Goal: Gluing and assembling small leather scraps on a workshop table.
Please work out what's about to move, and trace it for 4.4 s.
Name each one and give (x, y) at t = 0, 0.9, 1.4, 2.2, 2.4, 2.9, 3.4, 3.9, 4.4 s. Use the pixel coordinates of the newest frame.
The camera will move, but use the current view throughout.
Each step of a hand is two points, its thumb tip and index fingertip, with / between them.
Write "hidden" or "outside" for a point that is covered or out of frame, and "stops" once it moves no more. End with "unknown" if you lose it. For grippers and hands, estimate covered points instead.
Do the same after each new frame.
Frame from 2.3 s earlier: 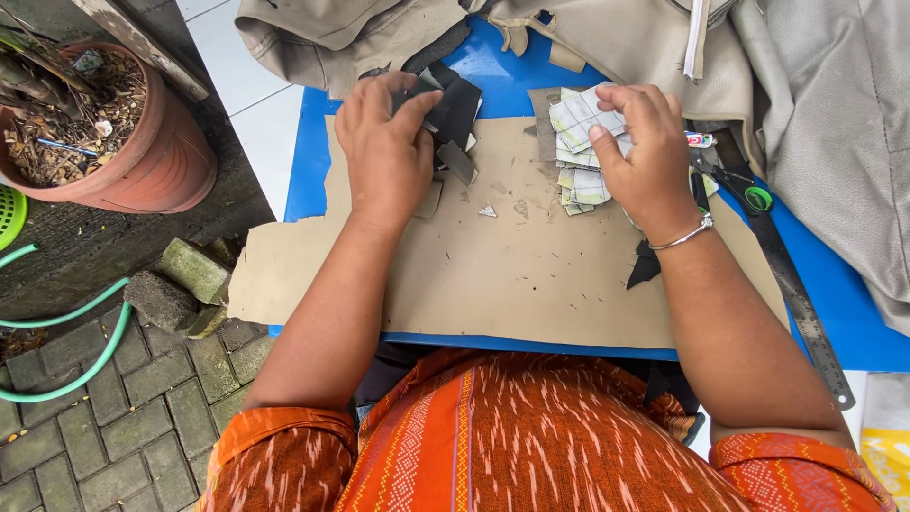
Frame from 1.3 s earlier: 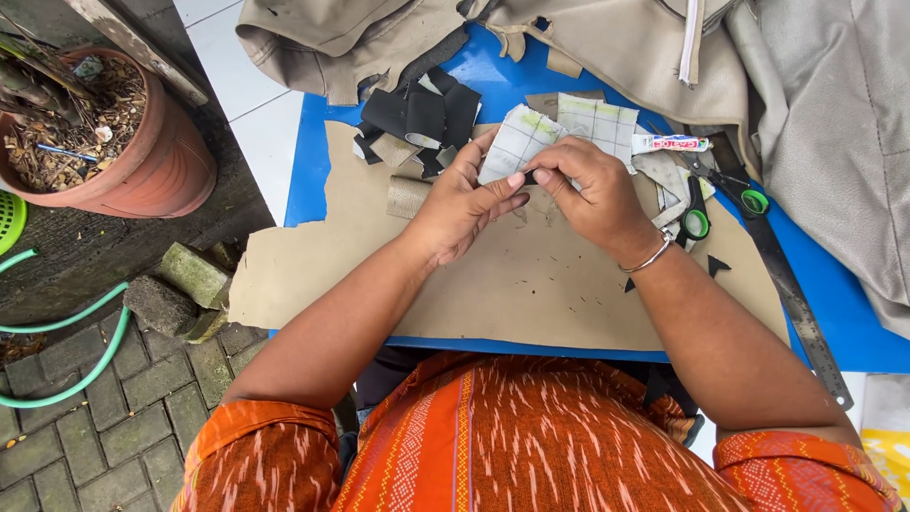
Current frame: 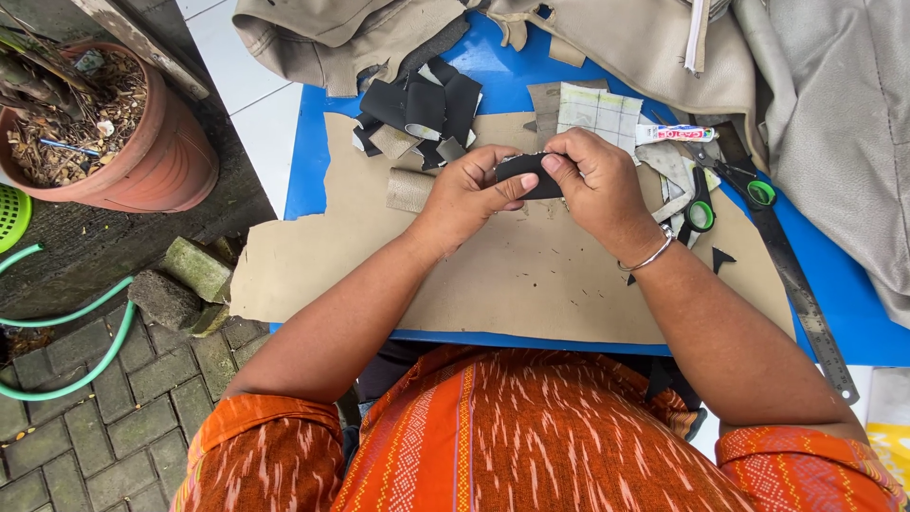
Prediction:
black leather rectangle with grid backing: (529, 175) (521, 167) (531, 183) (531, 183) (499, 152) (479, 161) (456, 170) stops
black leather rectangle with grid backing: (599, 115) (599, 115) (599, 115) (599, 115) (599, 115) (589, 110) (596, 111) (512, 159) (524, 182)
left hand: (536, 179)/(529, 164) (515, 164)/(518, 141) (531, 191)/(522, 146) (527, 182)/(522, 143) (488, 158)/(495, 148) (487, 155)/(501, 152) (531, 184)/(542, 178) (489, 143)/(506, 139) (531, 198)/(540, 175)
right hand: (549, 150)/(546, 153) (537, 165)/(530, 167) (542, 156)/(540, 159) (551, 153)/(543, 156) (601, 120)/(592, 105) (587, 151)/(583, 143) (595, 138)/(590, 130) (524, 184)/(516, 163) (529, 167)/(526, 150)

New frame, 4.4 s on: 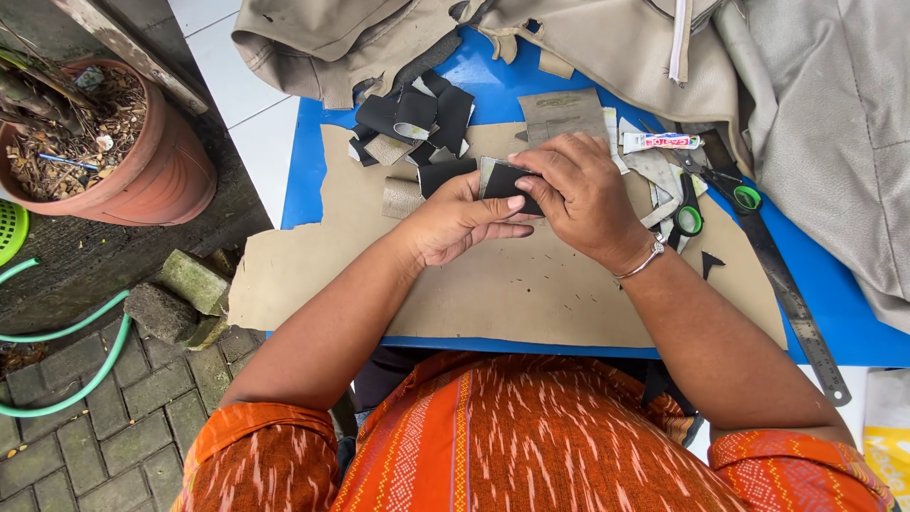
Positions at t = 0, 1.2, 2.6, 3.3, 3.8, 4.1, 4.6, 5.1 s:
black leather rectangle with grid backing: (509, 185) (517, 193) (516, 158) (519, 165) (446, 115) (443, 110) (442, 123) (442, 123)
beige leather rectangle: (563, 117) (563, 117) (563, 117) (563, 117) (563, 117) (556, 118) (558, 116) (505, 152)
left hand: (522, 205)/(530, 182) (510, 174)/(513, 181) (525, 183)/(508, 158) (513, 177)/(508, 168) (424, 140)/(445, 109) (445, 167)/(450, 124) (501, 190)/(508, 174) (508, 171)/(505, 143)
right hand: (518, 173)/(514, 157) (531, 167)/(535, 176) (526, 187)/(531, 157) (538, 171)/(540, 164) (581, 141)/(576, 121) (563, 162)/(559, 140) (592, 121)/(583, 120) (539, 161)/(533, 144)

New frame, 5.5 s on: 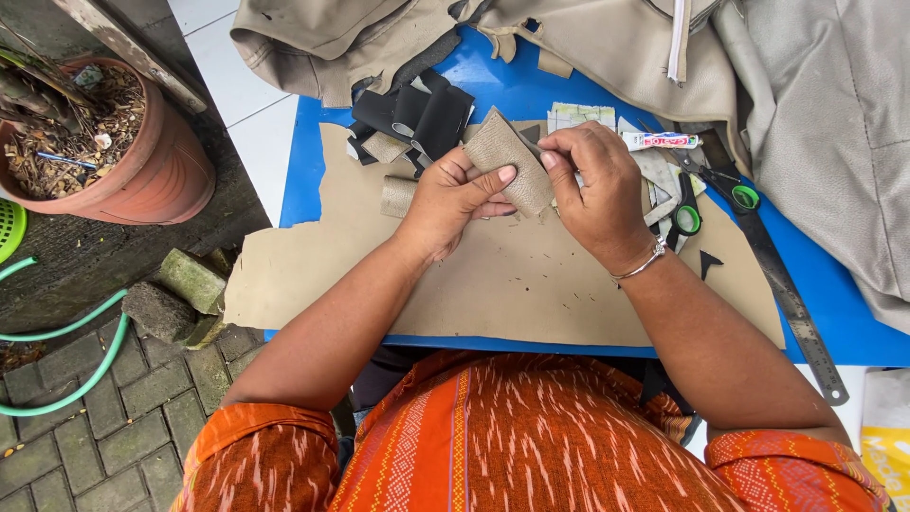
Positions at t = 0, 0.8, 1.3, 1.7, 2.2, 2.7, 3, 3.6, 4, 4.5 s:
beige leather rectangle: (508, 161) (523, 204) (513, 197) (510, 201) (518, 200) (528, 198) (530, 179) (465, 126) (456, 118) (456, 118)
small black leather piece with grid backing: hidden (593, 142) (593, 142) (593, 142) (593, 142) (593, 142) (590, 133) (580, 134) (515, 160) (529, 178)
left hand: (513, 169)/(510, 152) (516, 229)/(518, 191) (535, 259)/(518, 201) (537, 255)/(516, 200) (529, 260)/(516, 205) (502, 210)/(508, 197) (509, 175)/(510, 159) (458, 156)/(458, 133) (508, 146)/(513, 142) (534, 199)/(542, 170)
right hand: (549, 145)/(543, 143) (534, 196)/(531, 186) (529, 194)/(518, 183) (535, 235)/(520, 200) (534, 249)/(532, 214) (597, 192)/(596, 150) (603, 166)/(601, 149) (601, 151)/(591, 142) (524, 178)/(515, 160) (530, 170)/(529, 151)

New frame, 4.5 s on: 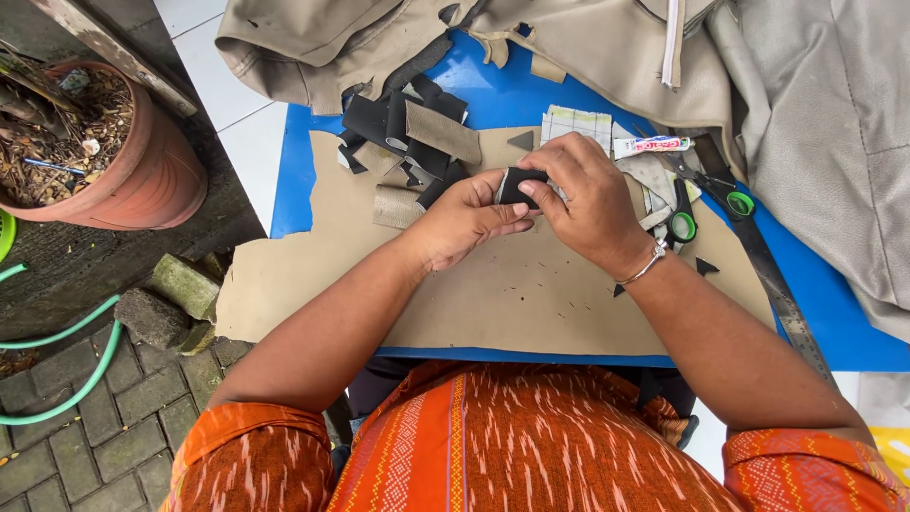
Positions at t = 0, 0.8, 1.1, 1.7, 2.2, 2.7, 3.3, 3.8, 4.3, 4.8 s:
small black leather piece with grid backing: (522, 188) (521, 196) (520, 201) (520, 187) (448, 145) (446, 136) stops
black leather rectangle with grid backing: (576, 127) (576, 127) (576, 127) (576, 127) (576, 127) (553, 159) (511, 181) (517, 189) (516, 201) (525, 207)
left hand: (528, 206)/(536, 176) (530, 202)/(533, 206) (532, 208)/(530, 214) (528, 195)/(532, 184) (450, 167)/(442, 127) (531, 201)/(532, 169) (525, 185)/(523, 162) (522, 182)/(523, 182) (505, 164)/(510, 169) (526, 195)/(520, 191)
right hand: (523, 179)/(522, 159) (529, 179)/(536, 184) (526, 182)/(529, 190) (533, 172)/(534, 170) (562, 177)/(562, 149) (574, 142)/(569, 145) (539, 173)/(537, 165) (537, 169)/(542, 149) (536, 172)/(536, 190) (524, 192)/(531, 196)

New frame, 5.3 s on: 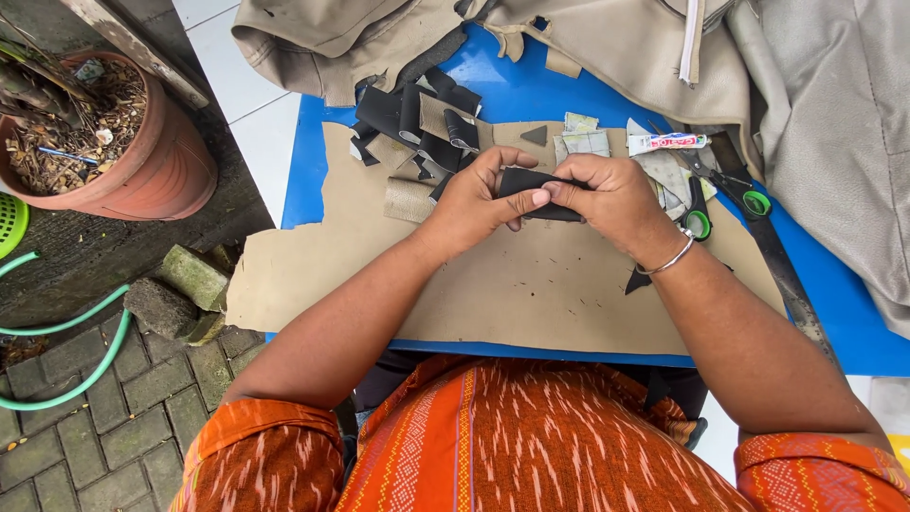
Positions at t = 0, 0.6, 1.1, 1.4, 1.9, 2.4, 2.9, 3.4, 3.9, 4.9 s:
black leather rectangle with grid backing: (539, 193) (536, 165) (509, 133) (456, 115) (466, 112) stops
small black leather piece with grid backing: (584, 145) (584, 145) (584, 145) (584, 145) (595, 159) (535, 164) (538, 187) (544, 192) (519, 189) (522, 205)
left hand: (543, 197)/(531, 169) (545, 184)/(530, 169) (494, 149)/(512, 117) (429, 156)/(447, 120) (529, 196)/(545, 178) (516, 159)/(528, 157) (550, 209)/(551, 194) (543, 211)/(552, 201) (505, 184)/(522, 168) (513, 212)/(505, 207)
right hand: (544, 181)/(551, 189) (552, 190)/(556, 149) (557, 161)/(551, 150) (593, 171)/(587, 134) (582, 195)/(582, 171) (537, 186)/(537, 184) (537, 179)/(539, 165) (536, 175)/(539, 158) (535, 192)/(535, 188) (534, 225)/(536, 229)

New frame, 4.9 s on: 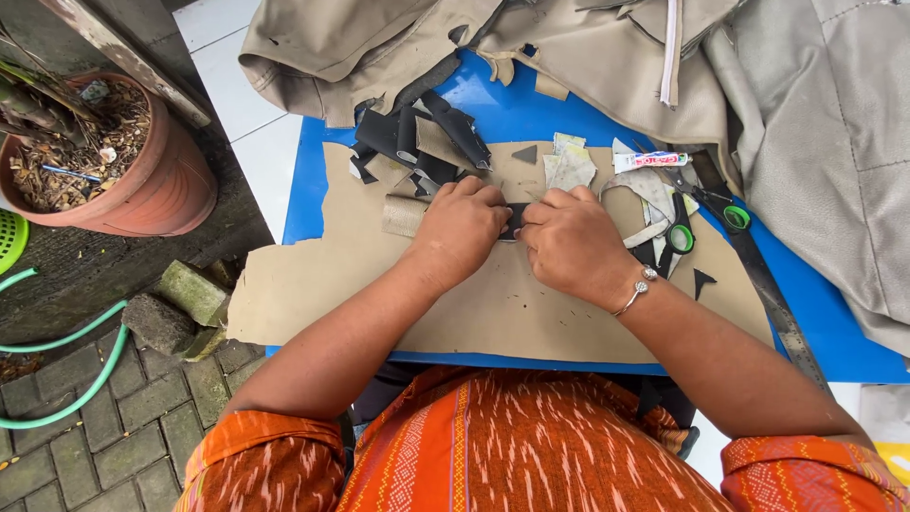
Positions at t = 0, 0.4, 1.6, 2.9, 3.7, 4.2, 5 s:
small black leather piece with grid backing: (515, 220) (516, 222) (443, 144) stops
small gray leather piece with pale backing: (570, 169) (562, 184) (528, 174) (515, 215) (519, 230) (518, 229) (528, 223)
left hand: (507, 228)/(499, 223) (501, 233)/(503, 213) (519, 208)/(524, 162) (495, 210)/(512, 192) (506, 233)/(505, 225) (508, 233)/(506, 224) (517, 232)/(519, 212)
right hand: (527, 240)/(528, 244) (577, 184)/(564, 178) (536, 200)/(527, 191) (521, 221)/(525, 214) (533, 221)/(532, 219) (536, 230)/(533, 233) (557, 198)/(541, 207)

